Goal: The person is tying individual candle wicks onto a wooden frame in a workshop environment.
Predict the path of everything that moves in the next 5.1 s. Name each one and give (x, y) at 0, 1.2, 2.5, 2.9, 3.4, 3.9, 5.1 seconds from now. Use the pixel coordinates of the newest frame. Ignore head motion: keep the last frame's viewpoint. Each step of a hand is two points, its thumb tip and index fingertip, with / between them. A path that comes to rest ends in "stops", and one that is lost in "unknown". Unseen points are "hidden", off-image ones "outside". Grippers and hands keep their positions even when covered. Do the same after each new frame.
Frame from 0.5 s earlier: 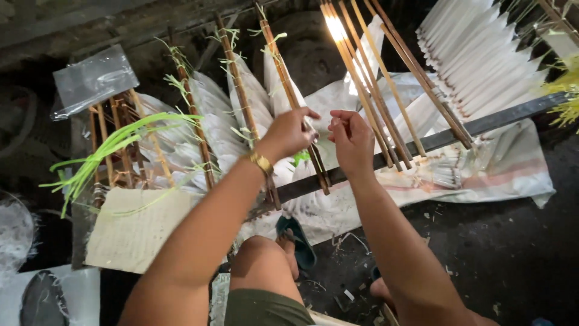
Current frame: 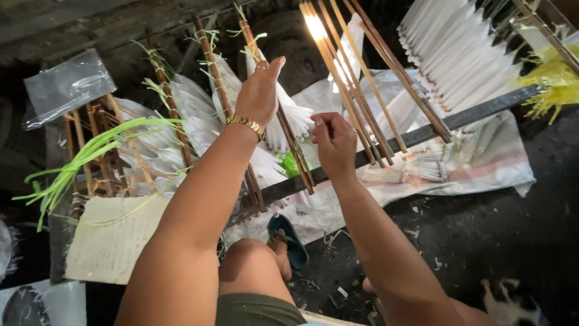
bunch of white candles: (434, 43) outside outside outside outside outside outside
wooden stick: (403, 74) outside outside outside outside outside outside
left hand: (266, 82)/(281, 59) (216, 282)/(242, 260) outside outside outside outside outside
right hand: (319, 121)/(313, 120) (506, 103)/(506, 98) outside outside outside outside outside

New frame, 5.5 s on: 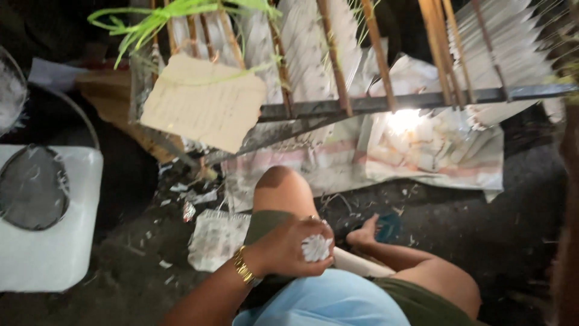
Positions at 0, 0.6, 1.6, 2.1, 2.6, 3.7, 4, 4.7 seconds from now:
bunch of white candles: (316, 248) (314, 237) (303, 239) (295, 237) (301, 224) (319, 237) (338, 243) (314, 241)
wooden stick: (447, 133) (450, 20) hidden hidden hidden hidden hidden hidden
thin green tie strip: hidden hidden (172, 64) (208, 30) hidden (339, 245) (327, 240) (360, 203)
left hand: (331, 258)/(330, 248) (330, 247)/(328, 239) (306, 252)/(320, 229) (302, 248)/(311, 227) (319, 237)/(318, 226) (338, 249)/(334, 232) (337, 251)/(339, 233) (330, 200)/(341, 197)
right hand: (377, 213)/(364, 223) (473, 93)/(456, 75) (168, 63)/(170, 61) (216, 15)/(214, 13) (379, 175)/(383, 180) (330, 240)/(334, 233) (323, 237)/(326, 228) (399, 205)/(386, 198)

